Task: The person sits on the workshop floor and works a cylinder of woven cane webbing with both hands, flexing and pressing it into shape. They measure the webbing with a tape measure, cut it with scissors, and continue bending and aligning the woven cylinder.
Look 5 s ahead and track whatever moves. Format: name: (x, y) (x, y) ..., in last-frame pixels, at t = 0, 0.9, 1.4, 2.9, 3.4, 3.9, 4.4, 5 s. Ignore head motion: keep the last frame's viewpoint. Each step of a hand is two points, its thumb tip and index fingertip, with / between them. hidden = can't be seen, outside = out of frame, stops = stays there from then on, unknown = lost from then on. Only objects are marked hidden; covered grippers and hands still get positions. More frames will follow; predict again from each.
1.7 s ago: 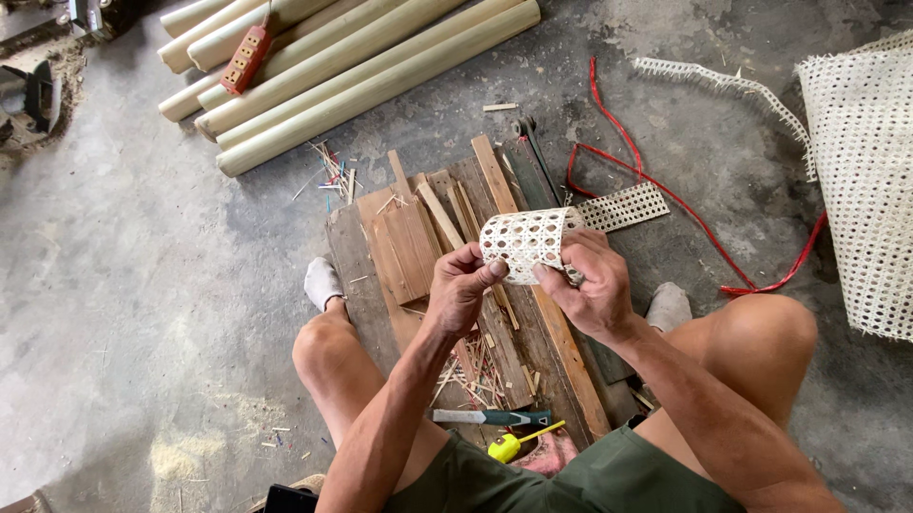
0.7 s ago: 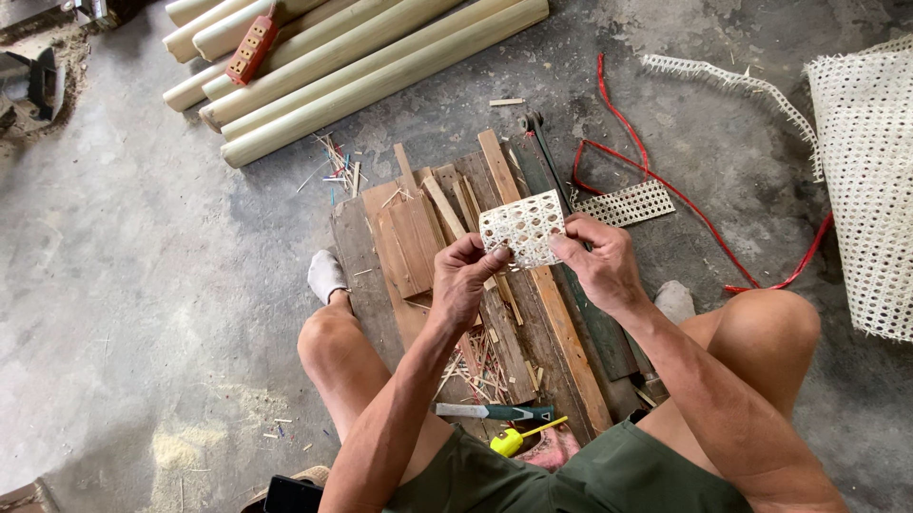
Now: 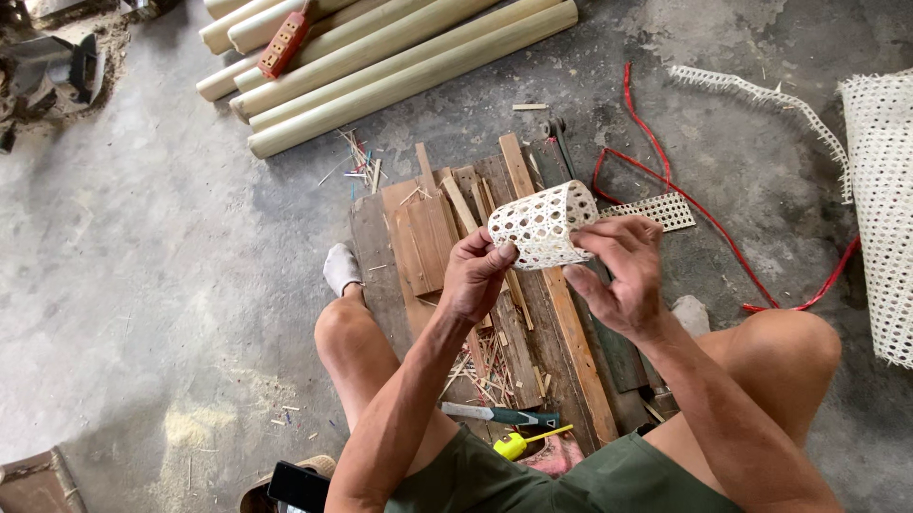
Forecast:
woven cane webbing cylinder: (544, 227) (543, 227) (546, 228) (518, 251) (539, 276) (570, 333) (560, 327) (556, 323)
left hand: (505, 244)/(505, 236) (518, 250)/(519, 245) (522, 258)/(526, 247) (468, 256)/(522, 240) (559, 354)/(500, 232) (601, 381)/(528, 272) (596, 388)/(515, 269) (537, 413)/(498, 250)
right hand: (567, 267)/(576, 243) (576, 241)/(578, 249) (570, 252)/(563, 244) (520, 306)/(512, 294) (547, 342)/(605, 250) (554, 366)/(600, 286) (556, 371)/(593, 282) (558, 372)/(622, 284)

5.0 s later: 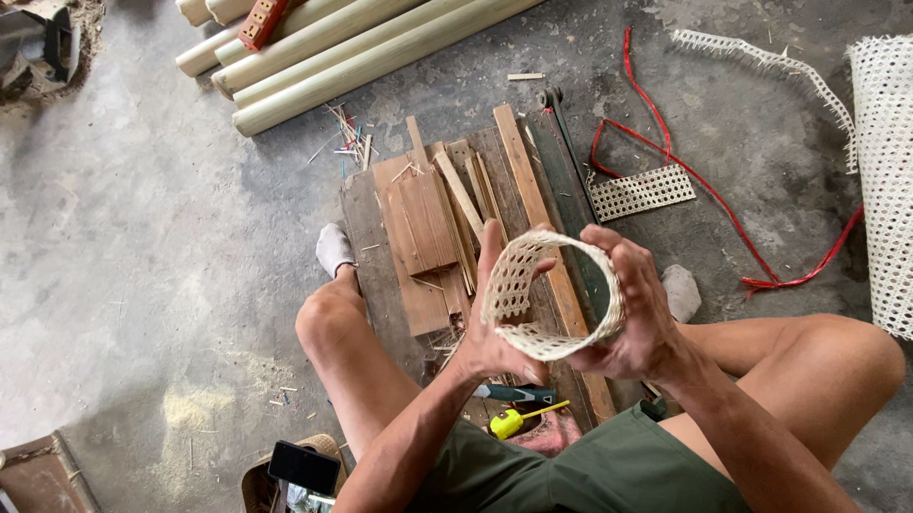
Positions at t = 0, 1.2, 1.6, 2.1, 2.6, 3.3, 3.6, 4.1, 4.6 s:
woven cane webbing cylinder: (551, 296) (543, 234) (544, 254) (538, 262) (535, 247) (525, 247) stops
left hand: (531, 389)/(490, 221) (461, 258)/(488, 214) (527, 323)/(509, 215) (535, 333)/(498, 216) (536, 286)/(506, 215) (535, 283)/(501, 216) stops
right hand: (553, 347)/(620, 252) (604, 266)/(603, 191) (570, 295)/(601, 210) (555, 305)/(595, 230) (561, 276)/(584, 213) (550, 286)/(574, 225) stops

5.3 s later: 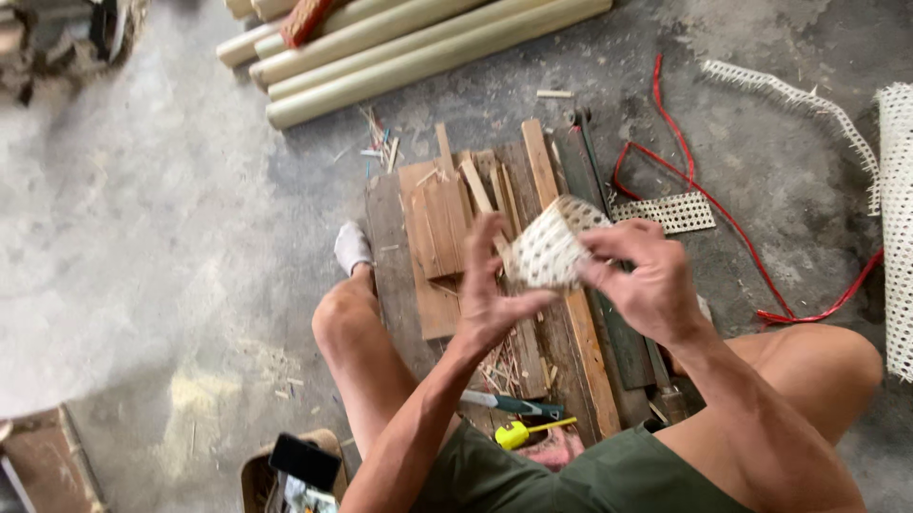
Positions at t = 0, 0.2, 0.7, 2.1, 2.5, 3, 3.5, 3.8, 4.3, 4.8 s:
woven cane webbing cylinder: (556, 245) (572, 207) (547, 223) (519, 249) (548, 286) (567, 264) (559, 260) (554, 247) (564, 256) (572, 303)
left hand: (551, 300)/(485, 223) (507, 254)/(512, 243) (510, 258)/(524, 258) (464, 270)/(488, 279) (490, 288)/(509, 298) (524, 278)/(532, 295) (531, 275)/(537, 290) (533, 279)/(543, 286) (543, 307)/(552, 286) (532, 341)/(552, 318)
right hand: (579, 267)/(582, 244) (606, 229)/(619, 210) (581, 247)/(592, 229) (653, 251)/(642, 241) (583, 385)/(610, 230) (573, 319)/(584, 301) (587, 306)/(593, 282) (588, 285)/(588, 274) (639, 260)/(608, 260) (601, 351)/(592, 258)

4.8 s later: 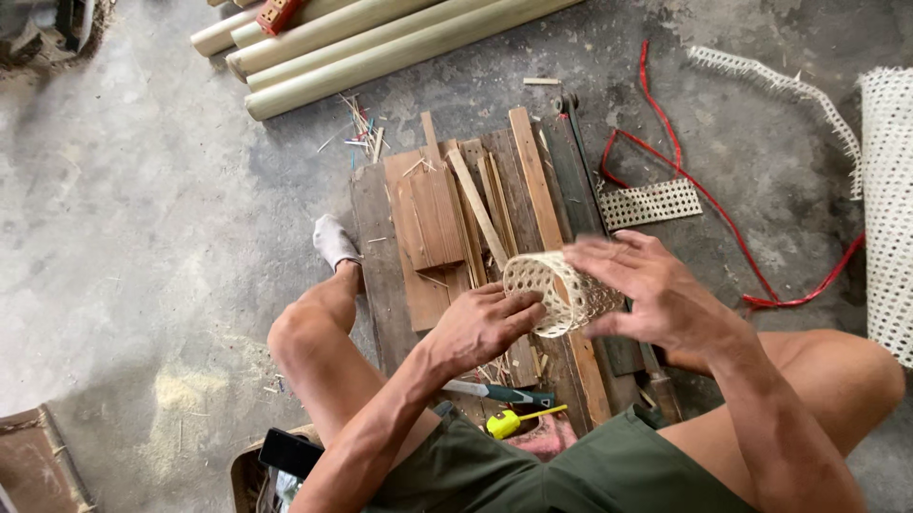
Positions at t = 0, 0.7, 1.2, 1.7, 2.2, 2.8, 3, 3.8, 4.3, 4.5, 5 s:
woven cane webbing cylinder: (561, 291) (521, 260) (540, 311) (541, 322) (519, 245) (429, 248) (442, 240) (543, 235) (548, 234) (578, 216) (595, 272)
left hand: (522, 330)/(541, 306) (466, 292)/(496, 295) (473, 309)/(489, 314) (486, 305)/(507, 302) (467, 262)/(486, 267) (398, 279)/(404, 269) (409, 257)/(420, 260) (523, 280)/(531, 272) (529, 278)/(538, 268) (512, 273)/(516, 239) (564, 378)/(491, 219)
right hand: (590, 339)/(580, 245) (646, 244)/(633, 183) (548, 378)/(539, 261) (592, 385)/(557, 261) (515, 301)/(565, 208) (586, 251)/(627, 168) (607, 233)/(623, 187) (559, 282)/(552, 261) (560, 279)/(557, 259) (602, 247)/(589, 237) (664, 265)/(651, 287)

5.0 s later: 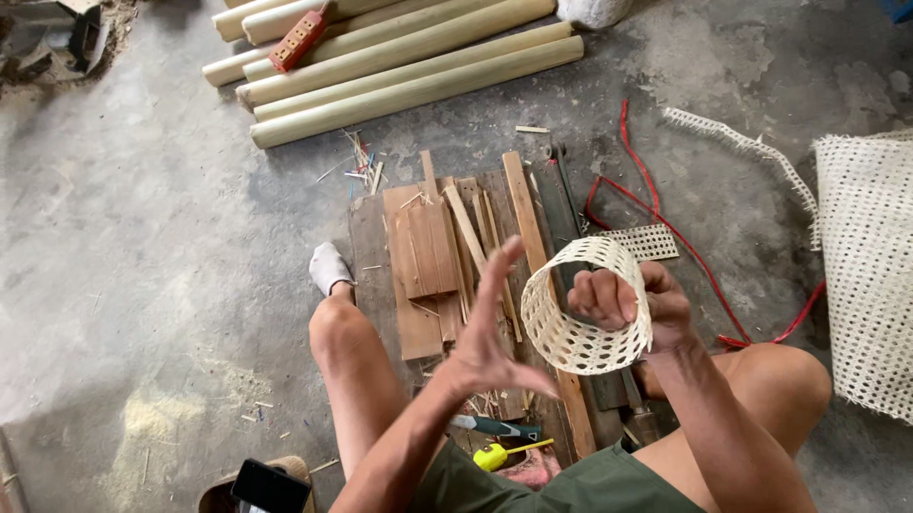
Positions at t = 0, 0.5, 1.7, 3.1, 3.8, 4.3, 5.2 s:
woven cane webbing cylinder: (585, 306) (547, 321) (546, 410) (538, 402) (593, 450) (589, 501) (517, 339)
left hand: (556, 405)/(494, 255) (578, 402)/(492, 274) (541, 396)/(585, 372) (499, 353)/(508, 344) (509, 469)/(572, 355) outside/(597, 435) (519, 399)/(496, 311)
right hand: (646, 302)/(634, 322) (605, 307)/(593, 325) (594, 371)/(585, 367) (567, 373)/(573, 359) (559, 428)/(541, 420) (555, 445)/(532, 440) (752, 391)/(747, 380)

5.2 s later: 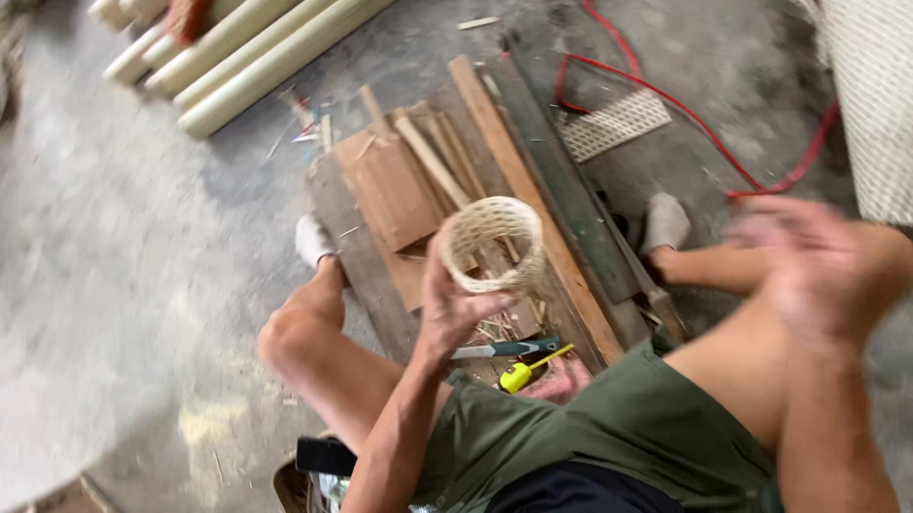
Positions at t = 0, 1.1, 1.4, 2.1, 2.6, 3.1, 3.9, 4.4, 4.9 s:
woven cane webbing cylinder: (494, 247) (360, 238) (380, 245) (428, 271) (467, 308) (458, 317) (495, 348) (547, 376) (551, 405)
yellow tape measure: (515, 378) (515, 378) (515, 378) (503, 370) (538, 228) (543, 235) (612, 306) (619, 315) (614, 343)
left hand: (510, 308)/(465, 224) (367, 263)/(331, 233) (383, 270)/(345, 234) (409, 286)/(428, 228) (453, 281)/(501, 239) (425, 306)/(486, 255) (454, 331)/(547, 297) (514, 373)/(569, 318) (530, 420)/(578, 369)
right hand: (768, 222)/(760, 212) (861, 406)/(858, 401) (689, 342)/(686, 336) (510, 387)/(515, 375) (555, 256)/(533, 223) (549, 260)/(537, 216) (578, 283)/(575, 287) (626, 253)/(586, 299) (587, 282)/(570, 336)

